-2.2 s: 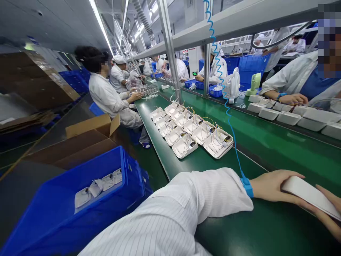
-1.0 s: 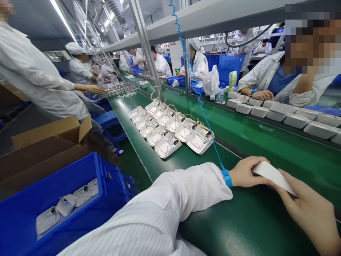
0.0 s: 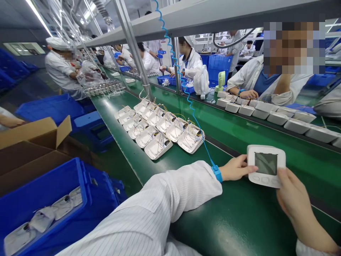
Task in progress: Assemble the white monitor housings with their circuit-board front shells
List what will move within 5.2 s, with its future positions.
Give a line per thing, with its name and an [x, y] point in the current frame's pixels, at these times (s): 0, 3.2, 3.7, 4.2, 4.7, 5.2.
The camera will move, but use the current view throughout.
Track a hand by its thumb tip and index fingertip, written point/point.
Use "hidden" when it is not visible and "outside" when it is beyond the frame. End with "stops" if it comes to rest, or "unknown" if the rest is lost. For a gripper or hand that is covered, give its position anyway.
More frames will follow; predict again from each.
assembled white monitor with screen: [266, 166] [286, 139] stops
right hand: [279, 169]/[272, 162] [267, 172]/[262, 169] [267, 171]/[261, 168] [266, 172]/[261, 169] [264, 169]/[261, 173] [261, 171]/[260, 176]

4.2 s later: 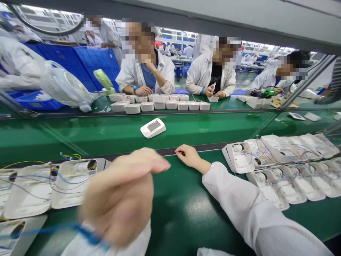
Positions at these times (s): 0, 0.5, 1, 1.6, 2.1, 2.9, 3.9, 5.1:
left hand: [152, 178]/[159, 163] [173, 153]/[172, 157] [176, 155]/[177, 156] [177, 154]/[176, 156] [177, 154]/[175, 158] [177, 155]/[177, 156] [178, 154]/[175, 155] [178, 155]/[172, 161]

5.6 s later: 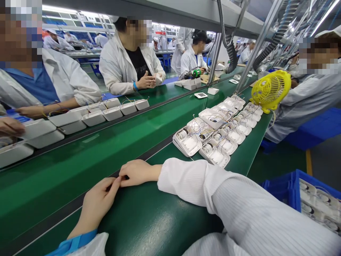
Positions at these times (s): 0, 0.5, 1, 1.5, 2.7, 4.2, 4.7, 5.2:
left hand: [120, 179]/[120, 185] [120, 180]/[118, 185] [119, 180]/[114, 191] [119, 183]/[119, 191] [112, 186]/[110, 202] [106, 192]/[113, 214] [116, 185]/[128, 194] [113, 182]/[127, 185]
right hand: [116, 185]/[126, 182] [116, 185]/[125, 182] [115, 188]/[126, 183] [113, 191]/[126, 183] [111, 192]/[125, 184] [117, 204]/[103, 195] [118, 203]/[106, 197] [113, 198]/[111, 193]

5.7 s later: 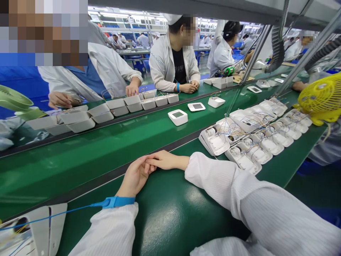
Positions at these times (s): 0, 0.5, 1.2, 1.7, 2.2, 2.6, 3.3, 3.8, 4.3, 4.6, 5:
white front shell with screen and circuit board: [196, 107] [196, 107] [196, 107] [196, 107] [196, 107] [196, 107] [196, 107] [196, 107] [152, 120] [148, 125] [90, 176]
left hand: [147, 156]/[154, 157] [141, 167]/[160, 172] [153, 167]/[160, 177] [145, 169]/[161, 175] [152, 167]/[159, 179] [137, 169]/[150, 164] [142, 157]/[148, 157] [155, 159]/[155, 157] [155, 160]/[158, 160] [154, 160]/[155, 159] [136, 154]/[136, 148]
right hand: [146, 163]/[145, 168] [153, 183]/[149, 172] [151, 179]/[142, 172] [153, 181]/[143, 172] [149, 178]/[141, 171] [151, 182]/[141, 172] [153, 174]/[147, 164] [156, 141]/[155, 140] [156, 131]/[159, 126] [163, 128]/[159, 127] [145, 149]/[143, 148]

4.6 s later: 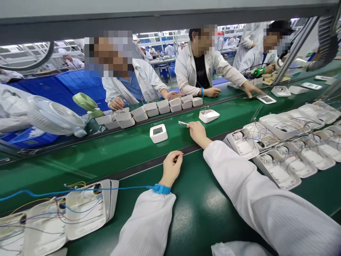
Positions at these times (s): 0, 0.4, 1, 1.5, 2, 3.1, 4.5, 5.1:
white front shell with screen and circuit board: [184, 124] [166, 151] [172, 153] [154, 150] [168, 161] [167, 168] stops
white monitor base housing with wires: [209, 115] [209, 115] [201, 117] [182, 131] [188, 178] stops
left hand: [182, 155]/[183, 155] [169, 148]/[168, 143] [165, 149]/[175, 145] [146, 150]/[153, 144] [166, 165]/[165, 153] [167, 174]/[167, 165] stops
right hand: [189, 128]/[186, 127] [175, 145]/[172, 144] [192, 128]/[196, 118] [191, 131]/[192, 137] [187, 162]/[193, 164] [171, 164]/[174, 164] [172, 164]/[173, 167] [172, 163]/[174, 166]

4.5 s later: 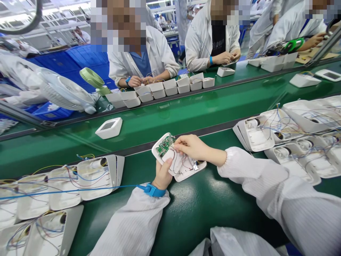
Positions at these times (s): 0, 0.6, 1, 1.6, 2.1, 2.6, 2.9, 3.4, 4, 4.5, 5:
left hand: [170, 157]/[171, 148] [171, 157]/[172, 147] [171, 156]/[171, 147] [172, 156]/[173, 147] [173, 156]/[175, 148] [174, 156]/[176, 147] [174, 155]/[176, 148] [173, 154]/[177, 149] [174, 154]/[177, 148] [173, 154]/[176, 146] [146, 155]/[164, 143]

